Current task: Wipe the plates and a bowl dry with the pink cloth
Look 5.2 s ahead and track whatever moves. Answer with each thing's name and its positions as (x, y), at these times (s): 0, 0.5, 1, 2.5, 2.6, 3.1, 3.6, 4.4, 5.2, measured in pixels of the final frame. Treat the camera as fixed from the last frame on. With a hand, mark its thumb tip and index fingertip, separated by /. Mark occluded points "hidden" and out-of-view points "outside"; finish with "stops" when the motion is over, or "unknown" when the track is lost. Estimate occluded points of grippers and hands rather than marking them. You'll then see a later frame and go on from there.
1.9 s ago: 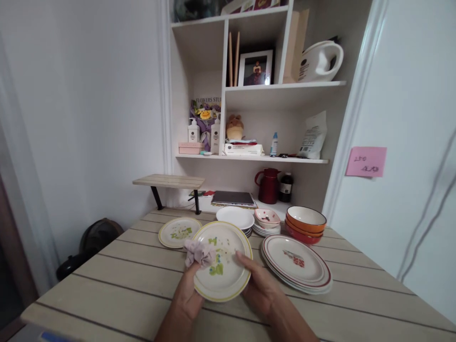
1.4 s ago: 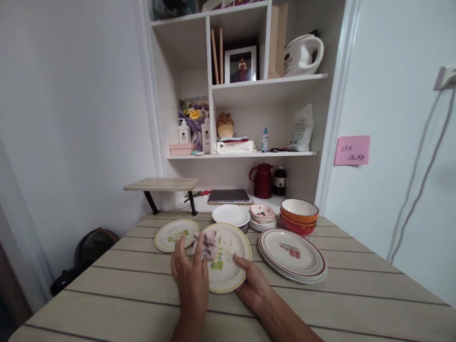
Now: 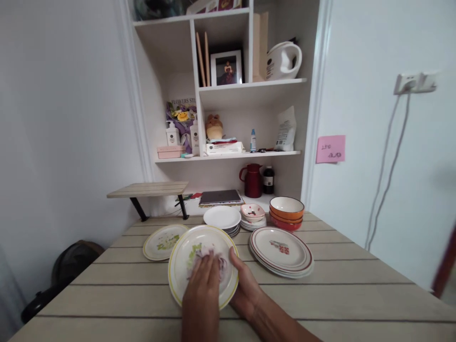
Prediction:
yellow-rimmed floral plate: (203, 269) (203, 268) (200, 276) (203, 274) (209, 265) (206, 273) (213, 262) (218, 258) (218, 258)
pink cloth: (213, 266) (220, 248) (215, 237) (204, 238) (222, 244) (187, 246) (222, 259) (222, 268) (210, 275)
left hand: (209, 277)/(218, 256) (214, 256)/(224, 236) (210, 247)/(223, 231) (203, 249)/(212, 232) (216, 255)/(226, 239) (188, 258)/(193, 239) (223, 271)/(228, 253) (223, 282)/(230, 260) (207, 290)/(220, 269)
right hand: (228, 247)/(208, 255) (227, 248)/(211, 246) (224, 253)/(210, 251) (226, 249)/(210, 251) (230, 246)/(216, 246) (227, 248)/(210, 253) (233, 245)/(219, 246) (237, 241)/(221, 245) (237, 241)/(221, 245)

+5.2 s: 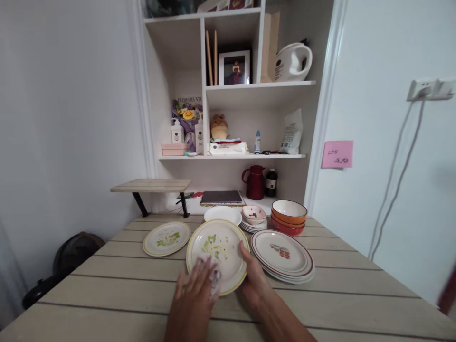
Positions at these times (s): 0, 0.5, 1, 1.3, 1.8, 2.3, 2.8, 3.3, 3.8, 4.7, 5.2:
yellow-rimmed floral plate: (217, 257) (207, 271) (206, 270) (208, 270) (204, 277) (204, 271) (217, 255) (204, 273) (207, 270) (207, 273) (215, 264)
pink cloth: (208, 275) (221, 256) (192, 252) (223, 272) (198, 261) (199, 257) (212, 269) (216, 251) (187, 251) (209, 256) (220, 258)
left hand: (205, 289)/(218, 269) (216, 270)/(222, 246) (187, 267)/(197, 248) (209, 289)/(226, 266) (185, 280)/(197, 250) (195, 270)/(203, 247) (216, 284)/(233, 264) (219, 262)/(224, 241) (196, 265)/(201, 243) (226, 279)/(225, 248) (199, 264)/(183, 245)
right hand: (237, 242)/(220, 245) (230, 246)/(212, 248) (230, 244)/(209, 250) (231, 244)/(210, 252) (227, 248)/(205, 255) (227, 247)/(207, 254) (240, 238)/(219, 243) (227, 248)/(207, 253) (229, 246)/(210, 250) (228, 248)/(211, 251) (232, 245)/(216, 246)

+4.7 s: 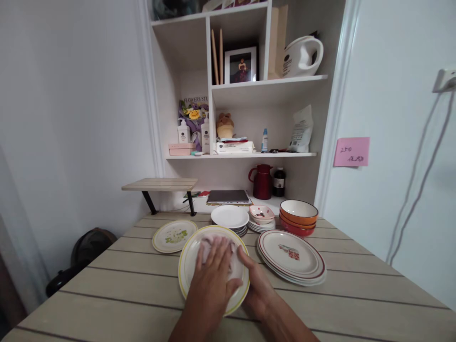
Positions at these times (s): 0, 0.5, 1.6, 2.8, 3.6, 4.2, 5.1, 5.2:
yellow-rimmed floral plate: (214, 271) (222, 262) (215, 273) (229, 284) (225, 278) (230, 286) (203, 267) (198, 265)
pink cloth: (217, 254) (227, 256) (217, 284) (225, 256) (229, 260) (226, 253) (224, 275) (216, 287)
left hand: (233, 278)/(232, 247) (207, 262)/(190, 243) (208, 271)/(215, 256) (213, 270)/(225, 260) (210, 268)/(220, 258) (215, 270)/(226, 261) (192, 268)/(202, 252) (185, 269)/(194, 254)
right hand: (235, 247)/(218, 249) (239, 243)/(223, 245) (222, 282)/(217, 251) (232, 260)/(220, 248) (239, 262)/(228, 247) (234, 259)/(223, 241) (231, 270)/(218, 260) (219, 285)/(207, 278)

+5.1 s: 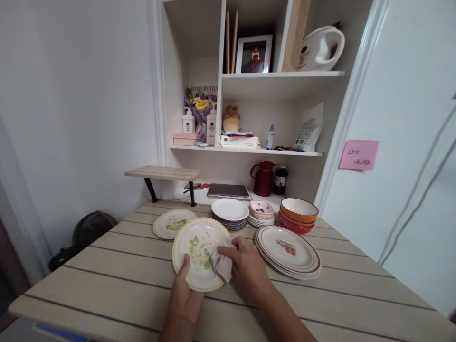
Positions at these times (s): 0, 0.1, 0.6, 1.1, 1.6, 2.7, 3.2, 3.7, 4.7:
yellow-rimmed floral plate: (202, 254) (197, 252) (190, 249) (215, 257) (224, 252) (198, 257) (211, 267) (218, 275) (215, 267)
pink cloth: (222, 262) (214, 273) (229, 259) hidden hidden (240, 235) (207, 236) (215, 231) (209, 296)
left hand: (191, 254)/(202, 240) (185, 254)/(194, 241) (176, 257)/(180, 245) (201, 255)/(205, 243) (212, 270)/(225, 256) (190, 271)/(194, 257) (205, 271)/(210, 258) (202, 274)/(208, 260) (195, 261)/(210, 258)
right hand: (229, 259)/(217, 248) (217, 272)/(206, 264) (247, 262)/(232, 243) (232, 250)/(224, 244) (241, 252)/(236, 237) (238, 236)/(235, 234) (211, 247)/(202, 237) (219, 238)/(210, 233) (222, 309)/(205, 297)

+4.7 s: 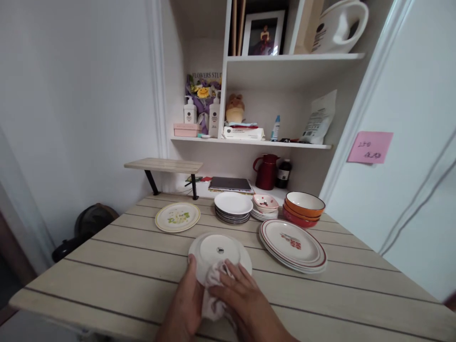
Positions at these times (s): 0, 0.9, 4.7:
yellow-rimmed floral plate: (220, 260) hidden (296, 242)
pink cloth: (215, 290) (221, 269) (221, 236)
right hand: (229, 303)/(211, 291) (231, 284)/(218, 263) (231, 252)/(229, 242)

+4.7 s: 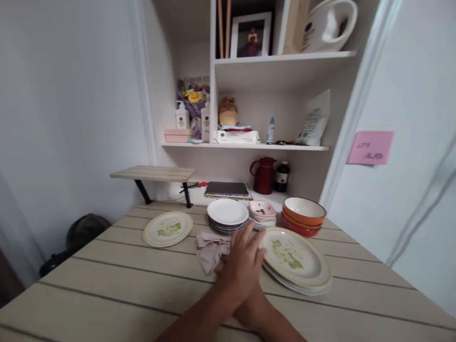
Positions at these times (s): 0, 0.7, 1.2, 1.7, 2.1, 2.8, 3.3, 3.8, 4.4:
yellow-rimmed floral plate: (168, 228) (168, 229) (181, 257) (228, 296) (221, 280) (215, 274) (221, 278) (218, 273) (215, 287)
pink cloth: (212, 251) (206, 256) (231, 240) (226, 247) (217, 284) (222, 280) (222, 280) (220, 279) (222, 287)
left hand: (258, 252)/(263, 233) (177, 243)/(176, 235) (184, 294)/(188, 267) outside/(234, 309) (207, 317)/(212, 306) (201, 313)/(199, 278) (203, 318)/(202, 282) (202, 313)/(201, 278) (187, 269)/(210, 261)
right hand: (221, 270)/(220, 258) (210, 278)/(210, 241) (235, 247)/(230, 233) (236, 258)/(228, 232) (228, 288)/(219, 261) (247, 249)/(250, 237) (242, 254)/(241, 239) (231, 261)/(228, 255) (232, 259)/(231, 251)

